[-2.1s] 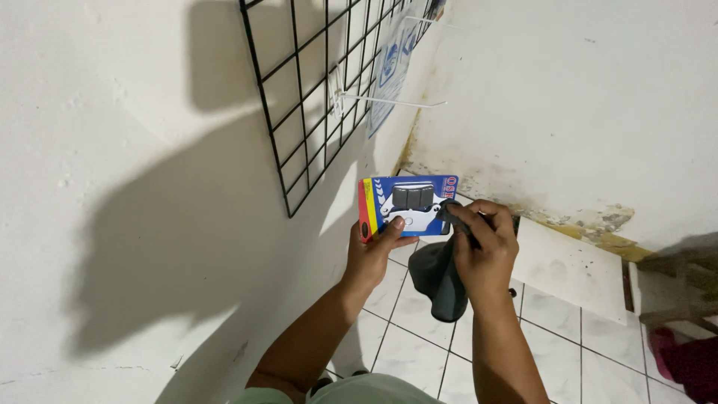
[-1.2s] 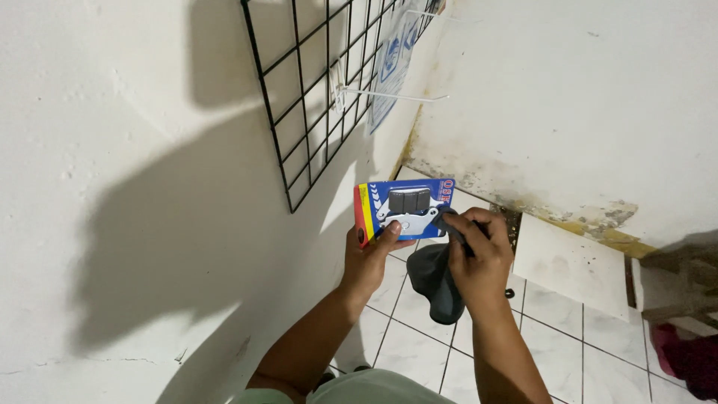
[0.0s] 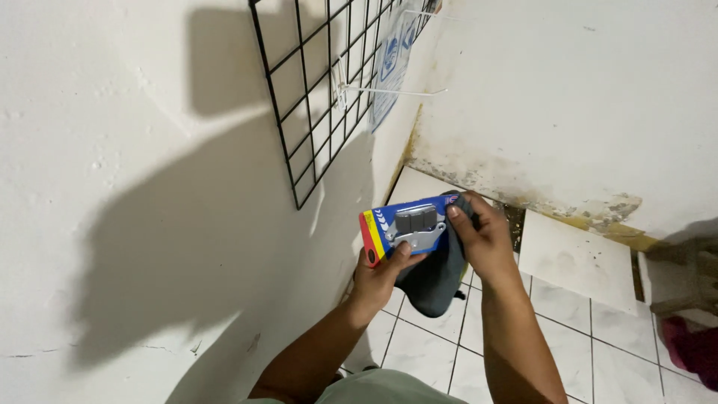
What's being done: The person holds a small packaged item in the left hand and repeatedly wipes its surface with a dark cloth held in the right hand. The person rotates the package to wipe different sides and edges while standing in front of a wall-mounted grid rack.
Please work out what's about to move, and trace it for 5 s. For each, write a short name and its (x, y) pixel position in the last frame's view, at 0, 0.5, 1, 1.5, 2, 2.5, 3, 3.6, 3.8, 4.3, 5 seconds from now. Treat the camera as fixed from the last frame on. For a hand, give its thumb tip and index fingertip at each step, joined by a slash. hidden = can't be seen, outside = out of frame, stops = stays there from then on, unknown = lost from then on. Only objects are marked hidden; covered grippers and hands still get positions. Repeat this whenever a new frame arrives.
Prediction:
blue brake pad package: (411, 228) (428, 261) (409, 238) (435, 231) (421, 215) (428, 217) (428, 214) (431, 217) (429, 216) (428, 210) (425, 202)
dark gray and yellow cloth: (440, 273) (467, 280) (472, 252) (442, 279) (449, 256) (441, 252) (436, 270) (440, 277) (438, 276) (436, 276) (430, 282)
left hand: (410, 247)/(405, 226) (404, 270)/(418, 249) (398, 250)/(403, 238) (423, 252)/(426, 226) (403, 234)/(404, 209) (411, 241)/(411, 212) (413, 243)/(414, 216) (417, 245)/(418, 218) (415, 244)/(416, 217) (415, 237)/(414, 209) (413, 230)/(410, 201)
right hand: (448, 213)/(444, 210) (439, 225)/(448, 231) (528, 195)/(501, 206) (477, 208)/(466, 219) (466, 220)/(472, 186) (436, 224)/(436, 209) (440, 218)/(439, 214) (443, 220)/(443, 217) (440, 222)/(439, 218) (438, 221)/(437, 216) (429, 225)/(430, 219)

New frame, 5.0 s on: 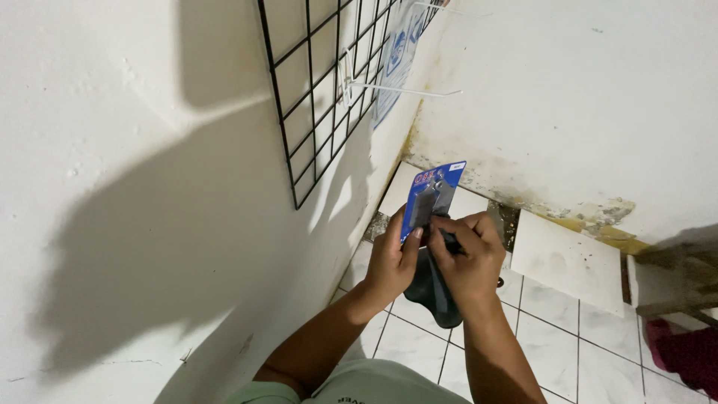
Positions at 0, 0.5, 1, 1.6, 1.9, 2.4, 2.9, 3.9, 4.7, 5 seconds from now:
blue brake pad package: (431, 202) (433, 206) (429, 204) (426, 204) (433, 212) (429, 214) (432, 223) (432, 226) (437, 207) (434, 203)
dark gray and yellow cloth: (434, 285) (439, 283) (434, 287) (431, 286) (442, 274) (441, 274) (446, 272) (463, 263) (481, 238) (477, 240)
left hand: (418, 231)/(415, 200) (420, 235)/(417, 203) (419, 238)/(415, 207) (417, 236)/(413, 206) (420, 240)/(420, 212) (416, 240)/(417, 213) (423, 249)/(423, 221) (420, 249)/(423, 221) (420, 230)/(428, 200) (414, 227)/(420, 200)
right hand: (435, 226)/(436, 220) (441, 223)/(440, 219) (432, 232)/(431, 229) (429, 232)/(431, 222) (448, 216)/(444, 210) (444, 218)/(441, 213) (450, 213)/(449, 208) (464, 202)/(457, 200) (472, 176)/(458, 178) (477, 173)/(465, 174)

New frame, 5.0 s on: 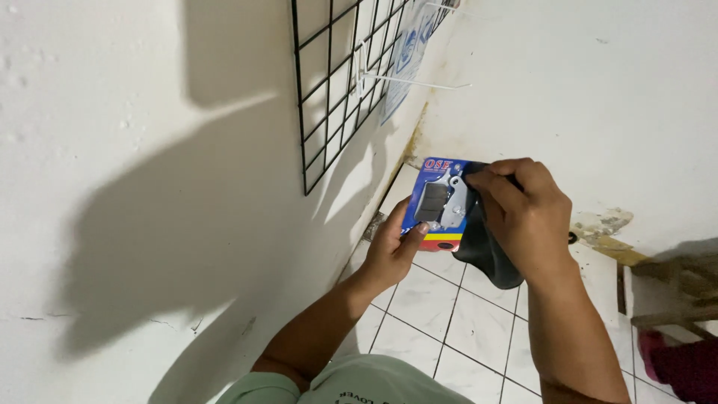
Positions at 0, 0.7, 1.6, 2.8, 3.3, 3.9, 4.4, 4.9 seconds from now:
blue brake pad package: (442, 203) (450, 201) (450, 176) (453, 178) (451, 180) (451, 191) (450, 195) (446, 191)
dark gray and yellow cloth: (485, 240) (489, 245) (462, 267) (449, 274) (440, 261) (441, 277) stops
left hand: (422, 226)/(428, 199) (428, 224)/(435, 195) (431, 202)/(430, 166) (436, 204)/(435, 176) (436, 211)/(432, 178) (435, 221)/(432, 187) (434, 224)/(433, 191) (433, 219)/(428, 187)
right hand: (486, 174)/(474, 175) (494, 173)/(479, 174) (478, 194)/(480, 191) (452, 216)/(460, 210) (458, 219)/(465, 214) (453, 234)/(462, 227) (455, 230)/(463, 228) (453, 227)/(461, 225)

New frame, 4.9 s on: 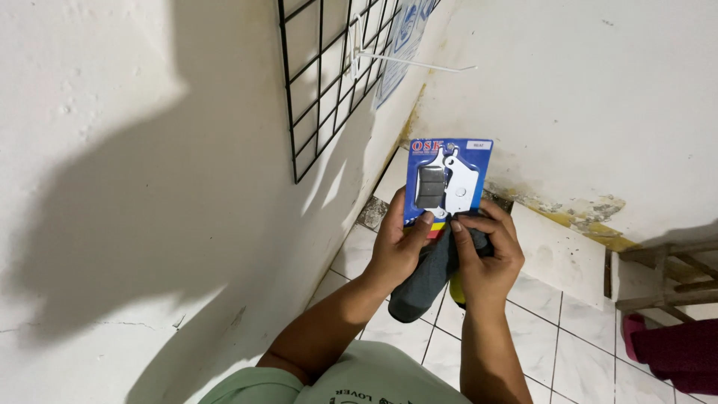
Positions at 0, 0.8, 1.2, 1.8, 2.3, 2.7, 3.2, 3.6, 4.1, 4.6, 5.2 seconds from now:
blue brake pad package: (445, 185) (448, 192) (453, 192) (440, 199) (445, 200) (458, 204) (436, 181) (431, 176) (431, 180) (452, 192) (452, 197)
dark gray and yellow cloth: (431, 273) (429, 279) (430, 271) (425, 274) (428, 266) (431, 266) (418, 264) (434, 256) (442, 275) (441, 284) (441, 286)
left hand: (431, 214)/(427, 180) (434, 226)/(433, 192) (435, 227)/(436, 191) (420, 225)/(425, 200) (421, 226)/(435, 195) (431, 236)/(442, 198) (416, 219)/(420, 180) (422, 222)/(405, 163) (415, 220)/(401, 165) (430, 244)/(422, 183) (433, 248)/(424, 184)
right hand: (451, 223)/(460, 221) (449, 230)/(459, 228) (445, 228)/(458, 228) (437, 234)/(448, 231) (449, 229)/(459, 232) (460, 233)/(477, 236) (446, 241)/(444, 218) (458, 227)/(461, 215) (472, 227)/(470, 212) (442, 234)/(442, 227) (446, 238)/(448, 231)

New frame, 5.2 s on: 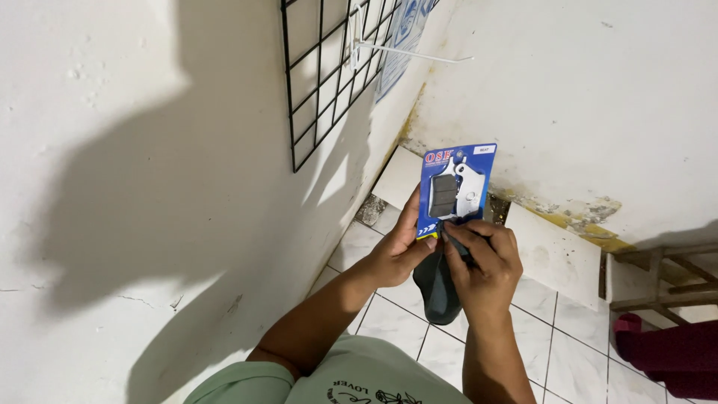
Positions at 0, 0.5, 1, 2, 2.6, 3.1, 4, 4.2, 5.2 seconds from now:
blue brake pad package: (453, 192) (449, 190) (455, 194) (455, 191) (455, 189) (457, 190) (455, 154) (462, 146) (447, 156)
dark gray and yellow cloth: (441, 281) (438, 278) (436, 276) (439, 277) (441, 269) (447, 261) (442, 236) (446, 237) (459, 224)
left hand: (433, 243)/(425, 179) (428, 240)/(421, 179) (432, 241)/(428, 181) (429, 243)/(432, 186) (433, 240)/(439, 187) (435, 241)/(440, 185) (430, 185)/(426, 138) (439, 184)/(435, 136) (436, 179)/(423, 136)
right hand: (447, 233)/(449, 226) (446, 232)/(447, 226) (440, 231)/(441, 223) (438, 223)/(444, 217) (439, 212)/(446, 207) (449, 194)/(451, 188) (448, 187)/(449, 180) (446, 182)/(446, 172) (479, 163)/(481, 153)

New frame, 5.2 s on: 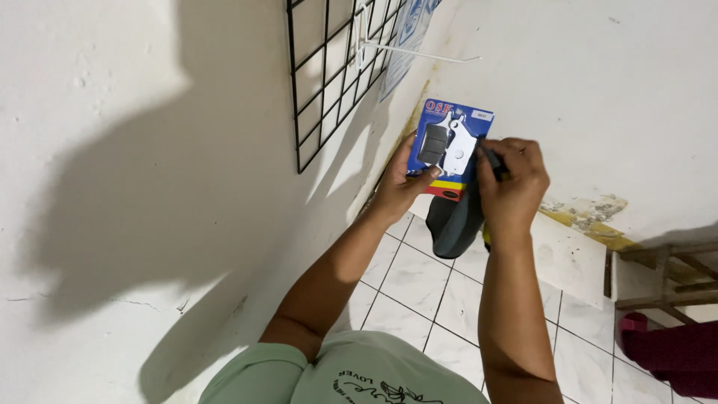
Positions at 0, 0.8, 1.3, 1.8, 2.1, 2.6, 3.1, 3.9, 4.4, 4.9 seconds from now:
blue brake pad package: (449, 148) (440, 156) (444, 165) (445, 169) (445, 172) (446, 180) (445, 179) (445, 183) (447, 193) (448, 194)
dark gray and yellow cloth: (461, 215) (449, 231) (474, 215) (461, 222) (468, 229) (457, 233) (466, 233) (463, 237) (476, 240) (466, 241)
left hand: (437, 171)/(424, 128) (428, 178)/(416, 134) (433, 186)/(425, 142) (438, 192)/(431, 149) (433, 195)/(428, 150) (437, 202)/(434, 157) (427, 198)/(428, 154) (436, 204)/(436, 161) (436, 211)/(439, 170) (437, 212)/(443, 169)
right hand: (480, 154)/(483, 144) (468, 165)/(469, 157) (482, 154)/(480, 152) (477, 150)/(479, 146) (483, 173)/(479, 166) (479, 167)/(479, 156) (488, 190)/(478, 176) (479, 164)/(480, 156) (482, 174)/(476, 167) (485, 180)/(480, 173)

